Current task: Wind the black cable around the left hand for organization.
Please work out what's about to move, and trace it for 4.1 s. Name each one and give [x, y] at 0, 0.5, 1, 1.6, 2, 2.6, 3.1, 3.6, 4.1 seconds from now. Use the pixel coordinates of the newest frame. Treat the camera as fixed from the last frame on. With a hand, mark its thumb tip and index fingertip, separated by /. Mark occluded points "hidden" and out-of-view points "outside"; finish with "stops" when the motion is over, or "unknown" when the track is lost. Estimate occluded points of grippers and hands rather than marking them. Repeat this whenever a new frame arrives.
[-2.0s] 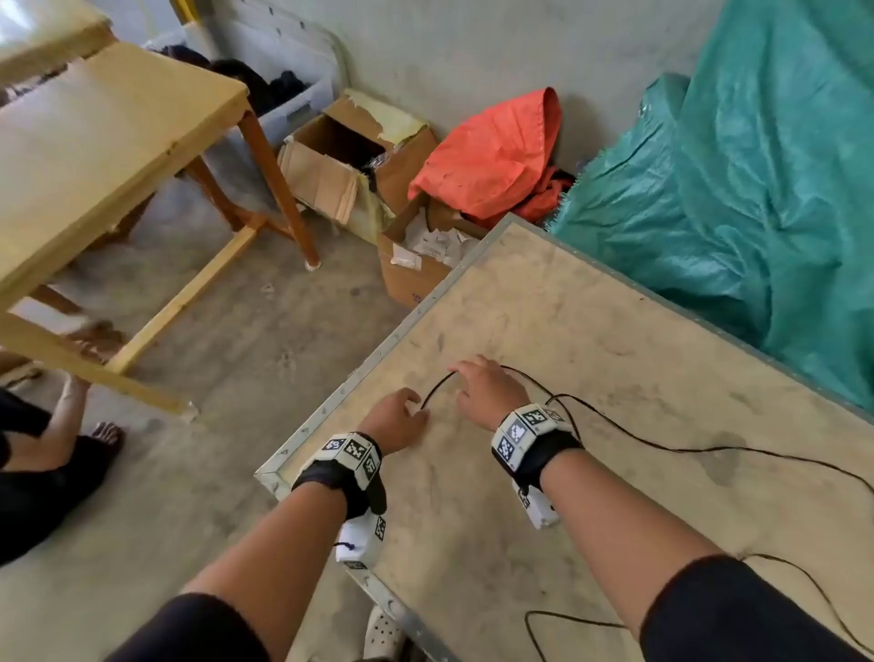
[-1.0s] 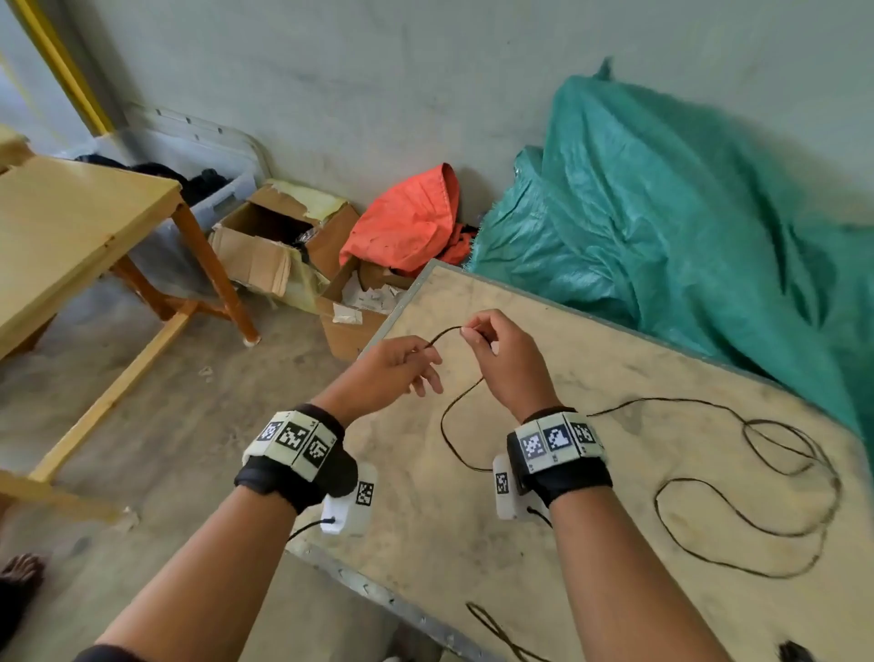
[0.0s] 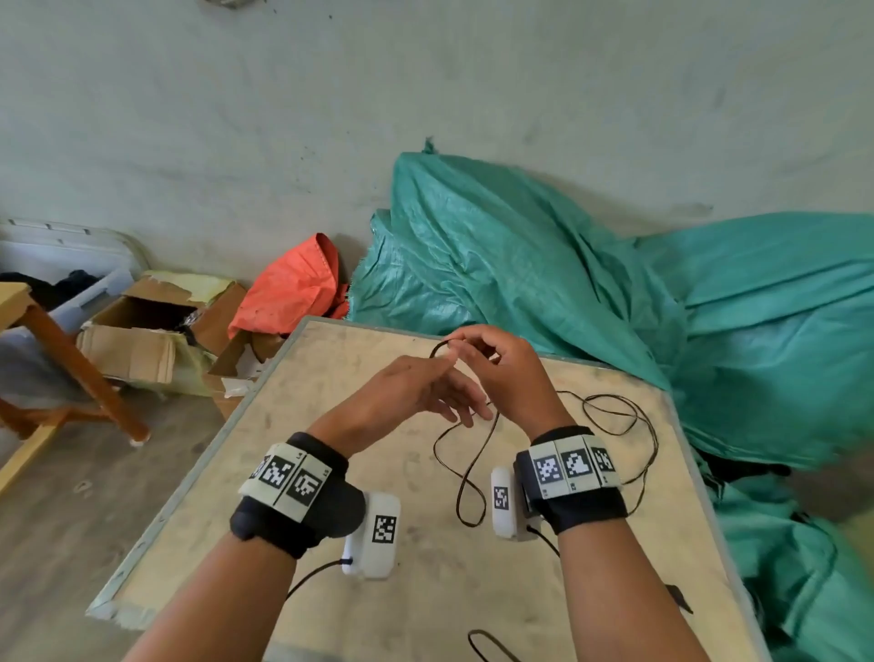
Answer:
black cable: [546, 426] [589, 398] [529, 362] [504, 359] [545, 369] [473, 330] [489, 355] [467, 355] [456, 335]
left hand: [456, 351]/[484, 402] [436, 276]/[427, 241] [436, 298]/[463, 302] [449, 289]/[492, 336] [377, 243]/[394, 223] [420, 286]/[445, 283] [417, 269]/[477, 297] [356, 236]/[369, 223] [409, 280]/[448, 296]
right hand: [454, 342]/[445, 342] [429, 377]/[422, 391] [459, 274]/[464, 280] [441, 300]/[434, 307] [404, 341]/[406, 360] [441, 258]/[445, 257] [427, 297]/[419, 296] [394, 331]/[397, 347] [421, 266]/[426, 264]

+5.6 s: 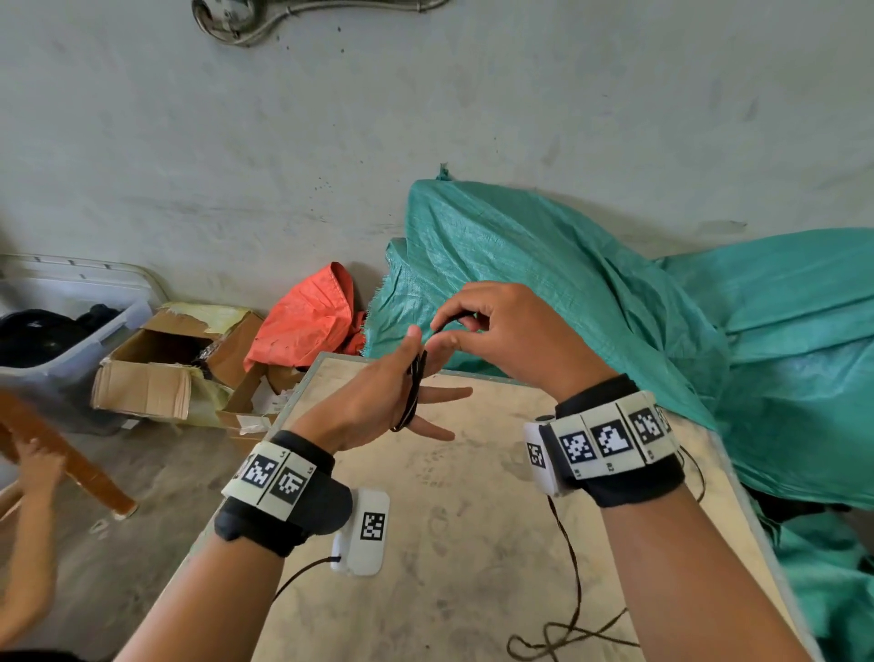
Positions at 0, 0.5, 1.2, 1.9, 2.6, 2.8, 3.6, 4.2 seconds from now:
black cable: [412, 389] [400, 400] [369, 347] [400, 386] [386, 352] [369, 344] [398, 385] [377, 350]
left hand: [418, 325]/[456, 333] [419, 330]/[491, 374] [341, 287]/[367, 276] [420, 321]/[474, 356] [369, 286]/[398, 277] [346, 278]/[353, 263] [407, 315]/[460, 329] [364, 287]/[413, 280]
right hand: [425, 338]/[432, 329] [436, 329]/[428, 327] [399, 390]/[396, 402] [422, 310]/[433, 311] [391, 390]/[384, 416] [395, 390]/[412, 407] [422, 305]/[426, 306] [395, 393]/[390, 411]

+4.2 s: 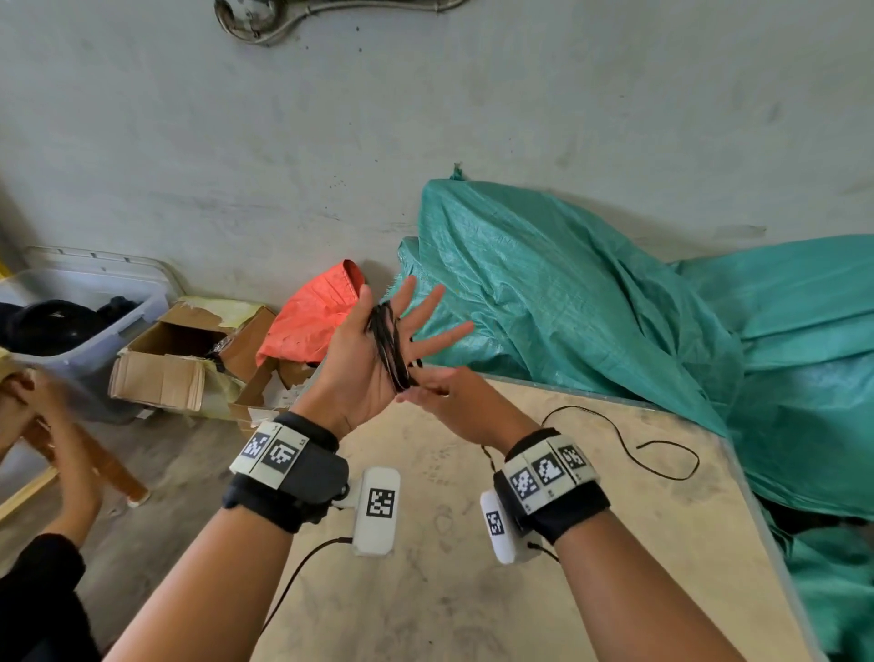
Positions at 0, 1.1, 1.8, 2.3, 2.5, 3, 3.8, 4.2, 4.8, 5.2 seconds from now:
black cable: [388, 347] [407, 375] [395, 347] [403, 380] [404, 389] [390, 345] [414, 401] [405, 367] [372, 357] [406, 403]
left hand: [376, 283]/[425, 278] [420, 313]/[475, 328] [397, 301]/[403, 283] [415, 319]/[458, 343] [426, 320]/[487, 362] [356, 289]/[389, 279] [435, 337]/[487, 372] [399, 305]/[450, 310] [376, 308]/[377, 326] [427, 343]/[453, 351]
right hand: [405, 390]/[399, 407] [447, 332]/[434, 352] [401, 391]/[416, 407] [435, 319]/[444, 314] [443, 313]/[446, 309] [397, 389]/[418, 416] [450, 334]/[446, 333] [417, 402]/[415, 414] [413, 378]/[422, 379] [435, 320]/[440, 320]

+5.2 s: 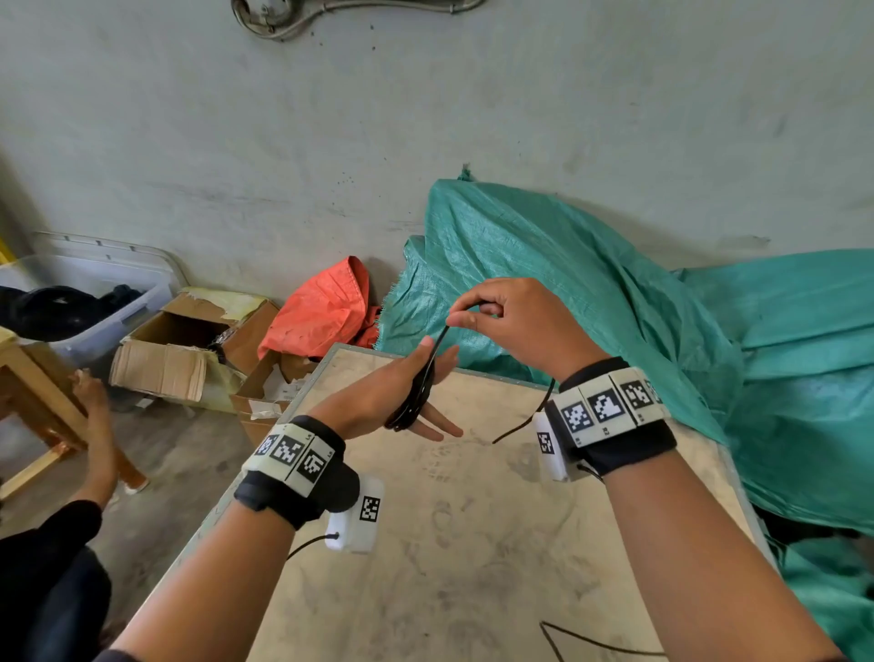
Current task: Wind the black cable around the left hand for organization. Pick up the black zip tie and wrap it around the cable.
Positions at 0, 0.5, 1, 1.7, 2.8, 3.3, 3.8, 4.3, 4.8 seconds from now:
black cable: [414, 396] [399, 365] [376, 337] [399, 385] [435, 397] [435, 403] [415, 421] [426, 440] [426, 442]
left hand: [436, 337]/[460, 348] [403, 301]/[472, 317] [357, 284]/[376, 273] [410, 314]/[459, 347] [431, 337]/[434, 378] [420, 344]/[431, 380] [402, 340]/[400, 390] [425, 393]/[432, 410] [428, 409]/[446, 395]
right hand: [445, 315]/[450, 315] [438, 368]/[420, 366] [413, 388]/[400, 381] [406, 358]/[407, 350] [436, 337]/[446, 353] [446, 345]/[445, 361] [422, 366]/[426, 380] [445, 384]/[444, 399] [451, 391]/[439, 400]

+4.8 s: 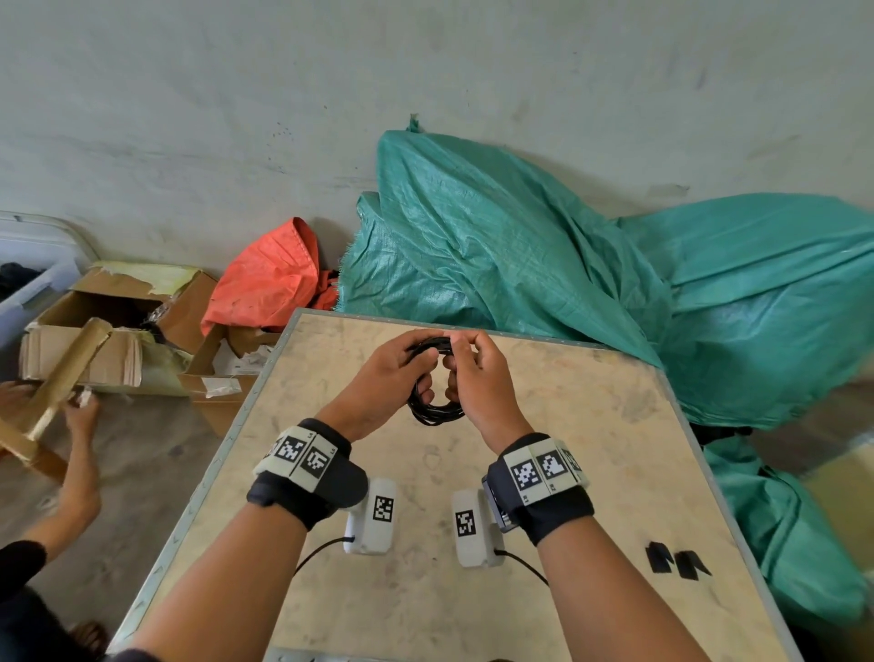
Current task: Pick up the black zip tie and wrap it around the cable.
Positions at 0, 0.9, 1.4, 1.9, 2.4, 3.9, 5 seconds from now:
black cable: [436, 382] [461, 411] [550, 438] [631, 473] [658, 492] [615, 468] [544, 428]
black strap tie: [691, 564] [691, 564] [691, 564] hidden hidden [667, 441] [576, 389]
left hand: [434, 351]/[451, 337] [456, 376]/[471, 369] [546, 403]/[559, 390] [623, 439]/[634, 429] [650, 459]/[659, 447] [607, 435]/[617, 424] [541, 393]/[561, 386]
right hand: [455, 333]/[444, 343] [478, 376]/[462, 367] [571, 404]/[551, 393] [688, 438]/[654, 433] [687, 557]/[655, 518] [654, 438]/[640, 430] [563, 388]/[559, 389]

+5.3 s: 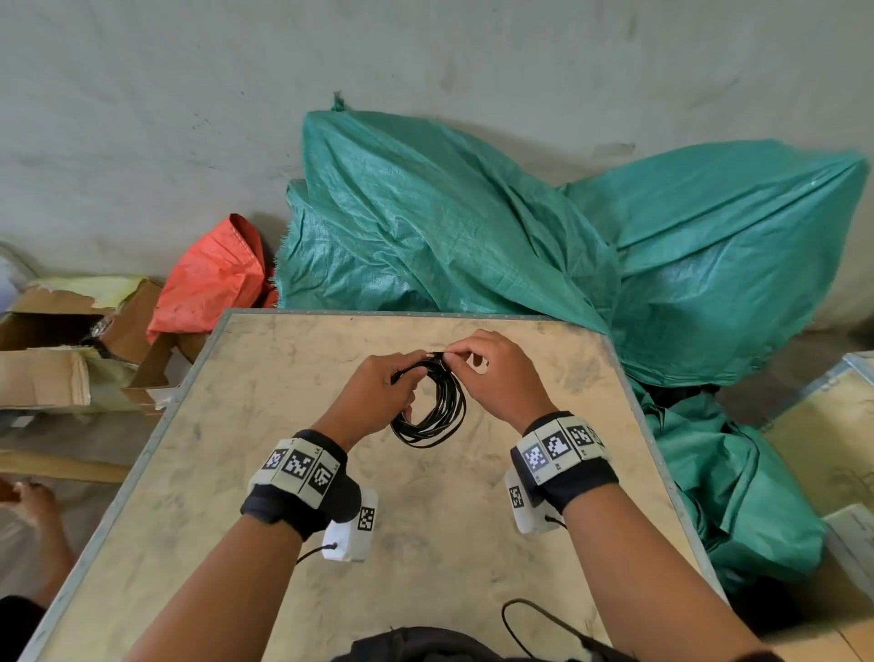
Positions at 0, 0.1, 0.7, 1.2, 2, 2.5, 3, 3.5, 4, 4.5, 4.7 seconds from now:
black cable: [429, 403] [431, 401] [428, 400] [417, 394] [406, 386] [409, 383] [412, 376] [420, 380] stops
black strap tie: [438, 358] [440, 352] [436, 345] [418, 345] [412, 341] [414, 337] [418, 324] [442, 325] [440, 322] [426, 341] [428, 341]
left hand: [421, 368]/[435, 357] [423, 366]/[437, 355] [423, 362]/[438, 352] [416, 351]/[431, 360] [397, 342]/[412, 338] [399, 338]/[410, 332] [402, 329]/[412, 321] [411, 335]/[427, 327] stops
right hand: [447, 353]/[441, 357] [450, 347]/[446, 352] [440, 342]/[441, 346] [426, 347]/[426, 349] [438, 325]/[440, 318] [431, 335]/[429, 334] [442, 320]/[448, 321] [449, 317]/[452, 293] [430, 335]/[428, 324] [426, 328]/[416, 331] [420, 332]/[416, 344]

